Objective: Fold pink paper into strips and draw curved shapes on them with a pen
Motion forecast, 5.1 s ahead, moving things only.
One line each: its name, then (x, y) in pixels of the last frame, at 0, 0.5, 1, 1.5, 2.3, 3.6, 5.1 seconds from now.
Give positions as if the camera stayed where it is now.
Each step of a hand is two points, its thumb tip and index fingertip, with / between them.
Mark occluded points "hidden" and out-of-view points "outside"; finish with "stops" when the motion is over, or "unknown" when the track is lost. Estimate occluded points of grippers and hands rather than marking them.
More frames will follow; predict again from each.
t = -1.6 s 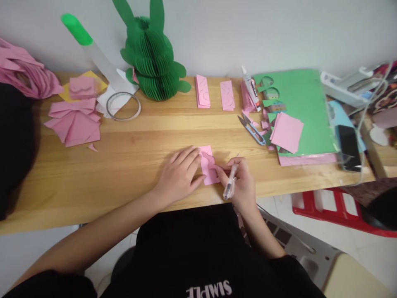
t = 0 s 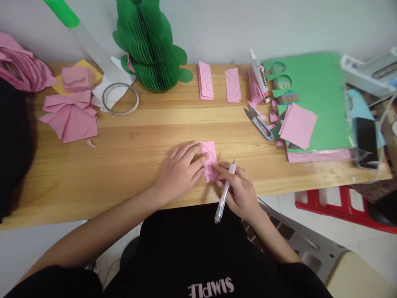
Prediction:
white pen: (226, 191) (226, 192) (224, 193) (225, 190) (225, 190) (221, 188) (236, 163)
left hand: (205, 166)/(208, 158) (203, 165)/(207, 158) (208, 174)/(205, 158) (209, 175)/(205, 156) (208, 176)/(205, 156) (203, 158)/(201, 156) (201, 184)/(203, 163)
right hand: (219, 182)/(212, 169) (219, 182)/(211, 170) (217, 185)/(210, 179) (217, 181)/(213, 177) (217, 181)/(213, 177) (216, 182)/(208, 177) (214, 155)/(210, 152)

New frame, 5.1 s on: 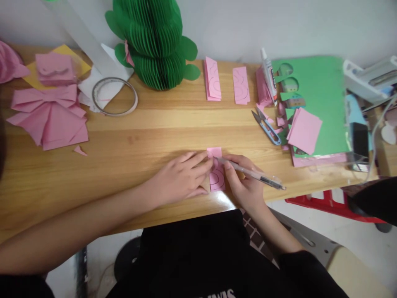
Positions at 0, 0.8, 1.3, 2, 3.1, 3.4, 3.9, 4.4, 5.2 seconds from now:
white pen: (249, 172) (246, 165) (245, 160) (249, 166) (257, 179) (258, 183) (256, 182) stops
right hand: (225, 163)/(220, 160) (221, 159)/(215, 153) (219, 156)/(213, 150) (225, 160)/(218, 156) (231, 169)/(225, 165) (231, 173)/(225, 170) (229, 176)/(224, 172) (230, 171)/(226, 167) (231, 171)/(227, 166)

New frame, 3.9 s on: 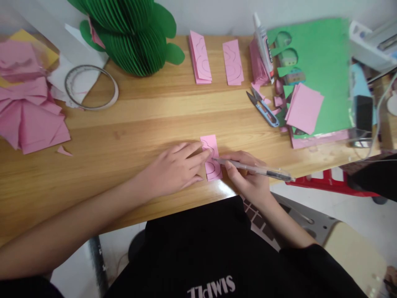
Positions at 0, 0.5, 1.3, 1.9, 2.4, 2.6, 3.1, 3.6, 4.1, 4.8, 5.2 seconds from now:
white pen: (253, 168) (255, 166) (254, 165) (253, 171) (248, 187) (249, 187) (250, 173) (246, 171) (244, 166) (251, 162) (247, 161)
left hand: (205, 175)/(210, 154) (204, 175)/(210, 155) (202, 176)/(210, 156) (202, 176)/(210, 161) (201, 174)/(207, 157) (203, 175)/(208, 158) (203, 173)/(201, 169) stops
right hand: (225, 164)/(219, 160) (226, 158)/(221, 155) (227, 158)/(223, 154) (224, 163)/(218, 160) (224, 173)/(215, 165) (225, 174)/(216, 166) (221, 165)/(213, 158) (218, 165)/(210, 159) (216, 163)/(208, 159) (222, 156)/(217, 153) (218, 157)/(213, 151)

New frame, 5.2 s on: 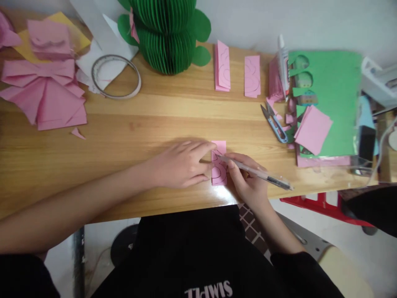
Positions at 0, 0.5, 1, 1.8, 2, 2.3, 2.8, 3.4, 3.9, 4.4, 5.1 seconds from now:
white pen: (256, 171) (250, 168) (252, 171) (267, 201) (259, 194) (259, 190) (252, 185) (260, 186) (266, 193) (259, 191) (258, 189)
left hand: (210, 176)/(207, 171) (210, 176)/(208, 172) (207, 175)/(207, 170) (208, 181)/(215, 167) (210, 182)/(218, 164) (212, 179)/(218, 164) (217, 179)/(219, 163) stops
right hand: (227, 163)/(223, 156) (222, 160)/(217, 154) (227, 163)/(220, 158) (241, 183)/(233, 173) (235, 179)/(227, 170) (232, 176)/(222, 172) (226, 173)/(217, 170) (232, 173)/(225, 172) (235, 178)/(228, 181) (228, 180)/(222, 184) (228, 180)/(221, 182)

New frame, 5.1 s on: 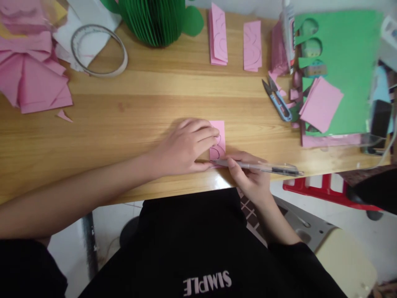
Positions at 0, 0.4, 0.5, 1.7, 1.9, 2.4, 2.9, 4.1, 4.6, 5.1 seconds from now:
white pen: (259, 167) (268, 168) (268, 169) (248, 185) (244, 186) (247, 184) (262, 155) (261, 168) (266, 180) (264, 182)
left hand: (215, 161)/(219, 142) (215, 161)/(219, 142) (215, 161)/(219, 142) (216, 160)/(217, 147) (215, 162)/(215, 150) (215, 182)/(216, 159) (214, 189)/(217, 159) (209, 193)/(219, 159) (205, 192)/(219, 161) (205, 192)/(218, 161)
right hand: (227, 160)/(220, 163) (233, 158)/(226, 162) (233, 157)/(227, 162) (229, 166)/(224, 154) (227, 165)/(222, 155) (229, 164)/(223, 153) (237, 145)/(226, 149) (235, 153)/(224, 151) (239, 163)/(228, 158) (238, 163)/(229, 159)

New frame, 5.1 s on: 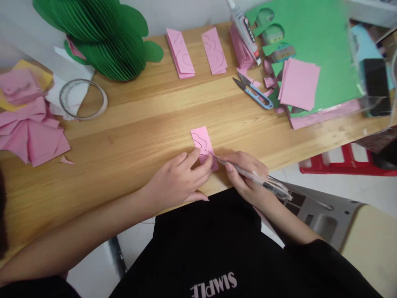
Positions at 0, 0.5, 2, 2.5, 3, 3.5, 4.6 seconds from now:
white pen: (254, 177) (249, 175) (259, 176) (259, 180) (257, 174) (259, 171) (260, 171)
left hand: (206, 198)/(211, 166) (205, 198)/(210, 165) (210, 192)/(211, 163) (211, 195)/(211, 163) (210, 192)/(210, 163) (209, 190)/(210, 165) (207, 187)/(211, 165)

